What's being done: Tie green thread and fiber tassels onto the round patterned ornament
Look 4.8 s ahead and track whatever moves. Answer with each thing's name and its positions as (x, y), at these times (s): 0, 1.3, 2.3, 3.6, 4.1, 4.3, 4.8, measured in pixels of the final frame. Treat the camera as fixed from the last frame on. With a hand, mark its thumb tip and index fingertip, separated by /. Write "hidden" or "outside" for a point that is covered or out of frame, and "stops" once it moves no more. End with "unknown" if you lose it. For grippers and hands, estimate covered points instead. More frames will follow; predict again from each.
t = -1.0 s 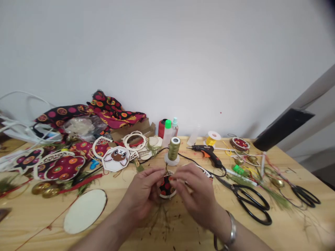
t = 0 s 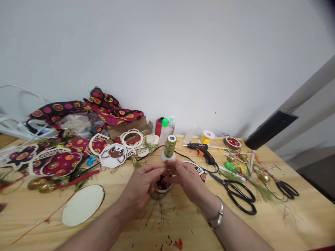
green thread tassel bundle: (164, 172) (168, 173) (169, 173) (172, 174) stops
left hand: (166, 169)/(168, 169) (170, 173)/(172, 175) (170, 171)/(171, 176) (173, 180)/(171, 184) (172, 183)/(177, 186) (171, 184)/(177, 185) (171, 182)/(174, 182)
right hand: (174, 159)/(164, 165) (169, 170)/(171, 174) (170, 170)/(172, 173) (174, 168)/(173, 170) (173, 168)/(175, 171) (173, 166)/(175, 170) (174, 165)/(177, 169)

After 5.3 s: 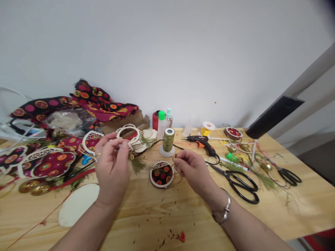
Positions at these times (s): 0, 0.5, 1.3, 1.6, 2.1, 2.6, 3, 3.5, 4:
green thread tassel bundle: (175, 166) (170, 168) (168, 170) (167, 169) (166, 170) (166, 168) (163, 166) (156, 164) (161, 166)
left hand: (131, 146)/(136, 145) (166, 166)/(170, 156) (170, 169)/(171, 170) (169, 171)/(171, 171) (169, 171)/(170, 173) (168, 168)/(167, 173) (164, 163)/(163, 166) (156, 157)/(156, 164) (162, 162)/(160, 169)
right hand: (173, 160)/(177, 163) (169, 165)/(172, 167) (168, 167)/(171, 170) (167, 167)/(171, 170) (166, 167)/(170, 171) (168, 163)/(168, 167) (170, 166)/(166, 169) (160, 191)/(160, 193) (170, 161)/(168, 159)

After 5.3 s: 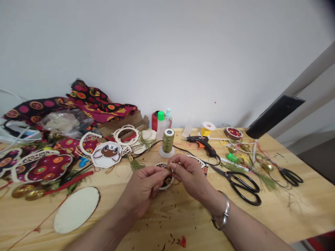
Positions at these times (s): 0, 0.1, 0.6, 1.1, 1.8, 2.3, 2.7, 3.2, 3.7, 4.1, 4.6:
green thread tassel bundle: (169, 170) (169, 170) (166, 169) (167, 170) (169, 168) (172, 169) (172, 170) (172, 170) (184, 157) (189, 156) (171, 171)
left hand: (169, 170)/(170, 176) (169, 170)/(169, 176) (165, 167)/(166, 170) (169, 170)/(169, 173) (169, 168)/(168, 176) (172, 177)/(173, 179) (165, 182)/(172, 173) (169, 183)/(173, 173) (158, 173)/(156, 174) (144, 158)/(145, 156) (166, 170)/(171, 158)
right hand: (170, 164)/(171, 169) (170, 164)/(170, 170) (166, 166)/(166, 172) (167, 167)/(171, 171) (170, 165)/(173, 168) (172, 164)/(174, 168) (173, 163)/(173, 169) (172, 163)/(174, 168) (184, 151)/(187, 157) (188, 150)/(191, 155) (172, 168)/(174, 173)

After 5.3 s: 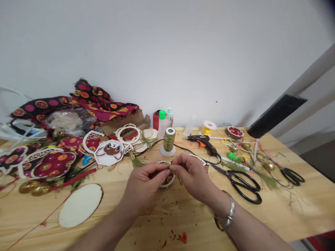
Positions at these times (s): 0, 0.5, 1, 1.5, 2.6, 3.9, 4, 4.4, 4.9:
green thread tassel bundle: (171, 170) (170, 170) (169, 171) (169, 168) (170, 170) (158, 164) (158, 164) (159, 165) (166, 168)
left hand: (171, 171)/(172, 168) (172, 171)/(173, 171) (171, 172)/(170, 174) (169, 169)/(169, 172) (170, 172)/(170, 174) (159, 159)/(159, 163) (159, 160)/(158, 164) (161, 161)/(157, 164) (168, 166)/(169, 170)
right hand: (172, 167)/(174, 171) (171, 168)/(173, 172) (169, 169)/(172, 172) (170, 166)/(171, 169) (170, 168)/(173, 172) (162, 190)/(164, 195) (163, 194)/(164, 198) (169, 186)/(169, 191) (166, 168)/(168, 165)

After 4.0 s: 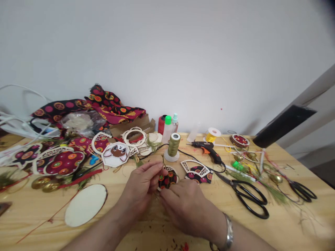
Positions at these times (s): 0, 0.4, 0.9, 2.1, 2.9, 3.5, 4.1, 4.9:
green thread tassel bundle: (163, 168) (164, 169) (171, 173) (176, 173) (176, 175) (176, 175) (178, 175) (186, 165)
left hand: (164, 164)/(163, 169) (166, 165)/(162, 169) (173, 171)/(174, 175) (175, 174)/(176, 177) (176, 176)/(176, 182) (176, 178)/(174, 183) (176, 181)/(181, 182) (163, 173)/(166, 165)
right hand: (167, 200)/(167, 203) (174, 192)/(174, 197) (171, 173)/(173, 170) (178, 170)/(178, 175) (179, 171)/(179, 175) (180, 171)/(179, 175) (180, 169)/(180, 173) (187, 160)/(188, 164)

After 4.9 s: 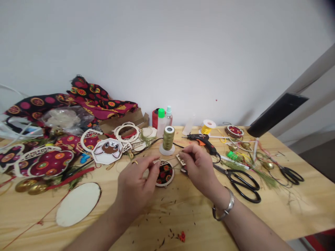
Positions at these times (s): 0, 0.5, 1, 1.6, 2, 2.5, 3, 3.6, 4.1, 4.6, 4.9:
green thread tassel bundle: (180, 158) (175, 163) (168, 169) (167, 170) (168, 170) (168, 170) (168, 170) (167, 170) (168, 171) (168, 172) (165, 167)
left hand: (157, 167)/(160, 159) (151, 162)/(154, 171) (165, 166)/(162, 147) (168, 173)/(174, 160) (168, 171)/(172, 170) (170, 172)/(172, 170) (169, 173)/(171, 171) (169, 174)/(171, 173) (169, 172)/(172, 170) (169, 174)/(169, 173) (165, 168)/(166, 167)
right hand: (181, 153)/(182, 157) (177, 158)/(178, 162) (171, 166)/(171, 171) (170, 167)/(169, 171) (170, 166)/(170, 170) (169, 167)/(171, 171) (167, 168)/(171, 172) (166, 167)/(171, 170) (167, 168)/(169, 170) (166, 170)/(170, 171) (169, 164)/(164, 167)

